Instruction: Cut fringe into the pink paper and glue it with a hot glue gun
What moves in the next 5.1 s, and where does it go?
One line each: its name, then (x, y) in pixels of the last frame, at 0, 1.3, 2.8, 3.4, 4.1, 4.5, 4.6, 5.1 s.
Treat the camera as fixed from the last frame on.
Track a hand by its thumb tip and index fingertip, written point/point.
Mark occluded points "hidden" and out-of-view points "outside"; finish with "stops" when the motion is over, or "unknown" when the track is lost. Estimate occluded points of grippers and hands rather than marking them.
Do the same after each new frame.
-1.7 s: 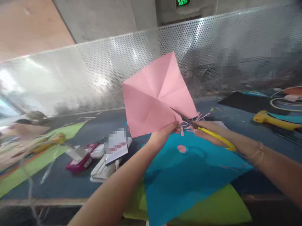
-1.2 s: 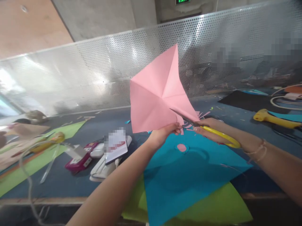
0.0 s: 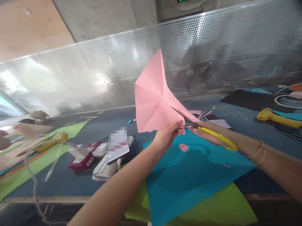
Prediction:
large creased pink paper sheet: (158, 99) (160, 100) (149, 92) (165, 100) (143, 98) (142, 97) (150, 99) (169, 102)
scissors with yellow and red handles: (202, 129) (202, 129) (199, 130) (198, 130) (195, 131) (185, 128) (186, 128) (190, 136)
left hand: (184, 121)/(183, 125) (185, 123)/(184, 128) (166, 115)/(171, 126) (181, 120)/(181, 136) (163, 113)/(168, 120) (162, 113)/(166, 119) (168, 115)/(170, 121) (182, 121)/(182, 127)
right hand: (191, 132)/(195, 136) (193, 132)/(204, 141) (194, 130)/(199, 143) (191, 127)/(192, 143) (189, 138)/(189, 131) (188, 131)/(184, 125) (186, 131)/(183, 125) (186, 123)/(184, 124)

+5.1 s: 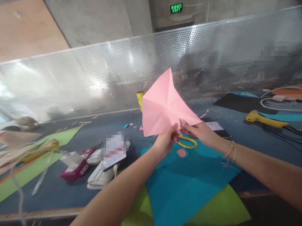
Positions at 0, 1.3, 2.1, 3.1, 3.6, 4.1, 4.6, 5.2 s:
large creased pink paper sheet: (165, 107) (144, 128) stops
scissors with yellow and red handles: (186, 139) (183, 136) (194, 126) (185, 132) stops
small pink paper cutout: hidden (172, 127) (172, 127) (168, 122) (167, 121) (166, 120) (168, 121) (169, 122)
left hand: (178, 124)/(178, 131) (177, 126)/(174, 129) (174, 125)/(172, 125) (171, 119)/(168, 120) (171, 119)/(167, 123) (170, 119)/(166, 123) (172, 120)/(168, 125) (173, 121)/(169, 125)
right hand: (182, 126)/(180, 128) (186, 139)/(185, 134) (188, 130)/(189, 124) (179, 137)/(178, 133) (179, 136)/(178, 134) stops

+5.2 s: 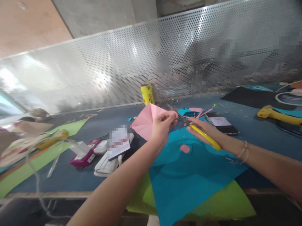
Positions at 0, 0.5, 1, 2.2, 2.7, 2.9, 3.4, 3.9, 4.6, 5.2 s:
scissors with yellow and red handles: (192, 126) (194, 123) (199, 117) (195, 124) (197, 120) (198, 120) (197, 119) (193, 127) stops
small pink paper cutout: (173, 116) (173, 114) (180, 120) (186, 125) (187, 125) (187, 124) (177, 119) (171, 114) stops
left hand: (178, 114)/(173, 118) (176, 115)/(171, 118) (183, 120)/(179, 122) (189, 126)/(187, 130) (188, 126)/(189, 129) (188, 124)/(187, 128) (181, 120)/(179, 121) (174, 113)/(173, 115) (176, 113)/(170, 117) (176, 113)/(174, 119)
right hand: (185, 129)/(184, 129) (187, 125)/(185, 122) (190, 124)/(193, 114) (188, 128)/(187, 121) (188, 124)/(191, 119) (189, 124)/(191, 118) (188, 123)/(191, 119) (186, 131)/(185, 127) (186, 130)/(184, 129) (186, 132)/(185, 130)

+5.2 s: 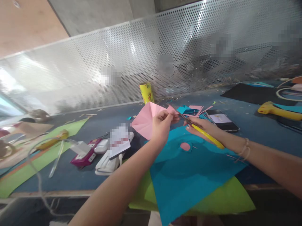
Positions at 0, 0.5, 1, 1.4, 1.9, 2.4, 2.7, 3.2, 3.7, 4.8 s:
scissors with yellow and red handles: (193, 126) (193, 125) (193, 125) (193, 125) (193, 125) (193, 125) (194, 125) (194, 125) (199, 120) (198, 121)
small pink paper cutout: (172, 110) (172, 110) (172, 110) (172, 110) (172, 109) (173, 110) (172, 110) (173, 111) (186, 119) (187, 124)
left hand: (176, 111)/(173, 117) (175, 110)/(174, 117) (174, 110)/(174, 117) (175, 109)/(173, 116) (175, 109)/(173, 117) (176, 110)/(175, 118) (175, 111)/(173, 117) (178, 114)/(172, 116) (186, 122)/(186, 125) (187, 123)/(185, 126)
right hand: (186, 129)/(185, 128) (185, 129)/(185, 128) (185, 128)/(185, 128) (185, 128)/(185, 128) (185, 127)/(185, 128) (185, 128)/(185, 129) (185, 127)/(185, 128) (186, 127)/(187, 127) (188, 120)/(189, 118) (187, 122)/(190, 123)

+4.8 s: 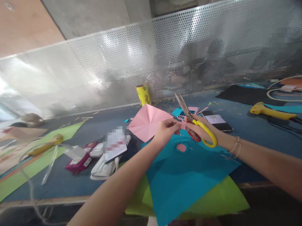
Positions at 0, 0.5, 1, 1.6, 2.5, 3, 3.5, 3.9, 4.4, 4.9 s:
scissors with yellow and red handles: (193, 122) (191, 123) (195, 118) (192, 123) (195, 120) (197, 121) (197, 121) (197, 120) stops
small pink paper cutout: (183, 126) (168, 116) (182, 121) (182, 125) (176, 119) (179, 128) (180, 130) (180, 128) (178, 126) (175, 124)
left hand: (183, 125)/(181, 128) (172, 117)/(170, 119) (182, 123)/(181, 122) (182, 124)/(180, 121) (177, 119)/(176, 116) (182, 129)/(181, 124) (184, 128)/(184, 128) (182, 126)/(183, 125) (182, 124)/(181, 124) (177, 121)/(178, 121)
right hand: (183, 123)/(186, 125) (182, 127)/(185, 127) (185, 121)/(187, 117) (181, 128)/(185, 125) (191, 127)/(191, 120) (197, 122)/(193, 117) (197, 122)/(191, 119) (198, 122)/(191, 119) (197, 119)/(191, 119) (197, 117)/(191, 118)

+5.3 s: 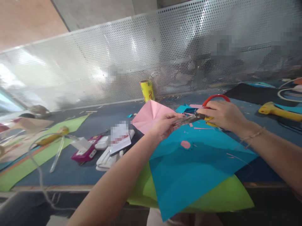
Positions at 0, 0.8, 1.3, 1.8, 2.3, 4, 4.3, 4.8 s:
scissors with yellow and red handles: (204, 116) (207, 111) (198, 122) (198, 122) (199, 122) (200, 120) (199, 122) (225, 106)
small pink paper cutout: (180, 120) (178, 113) stops
left hand: (184, 117)/(184, 117) (181, 112)/(179, 112) (180, 112)/(177, 114) (181, 112)/(179, 114) (181, 112)/(179, 115) (182, 113)/(181, 117) stops
right hand: (203, 115)/(196, 115) (197, 114)/(198, 112) (190, 125)/(189, 124) (188, 126)/(189, 126) (188, 125)/(190, 127) (191, 124)/(191, 124) (190, 125)/(188, 126) (219, 96)/(216, 105)

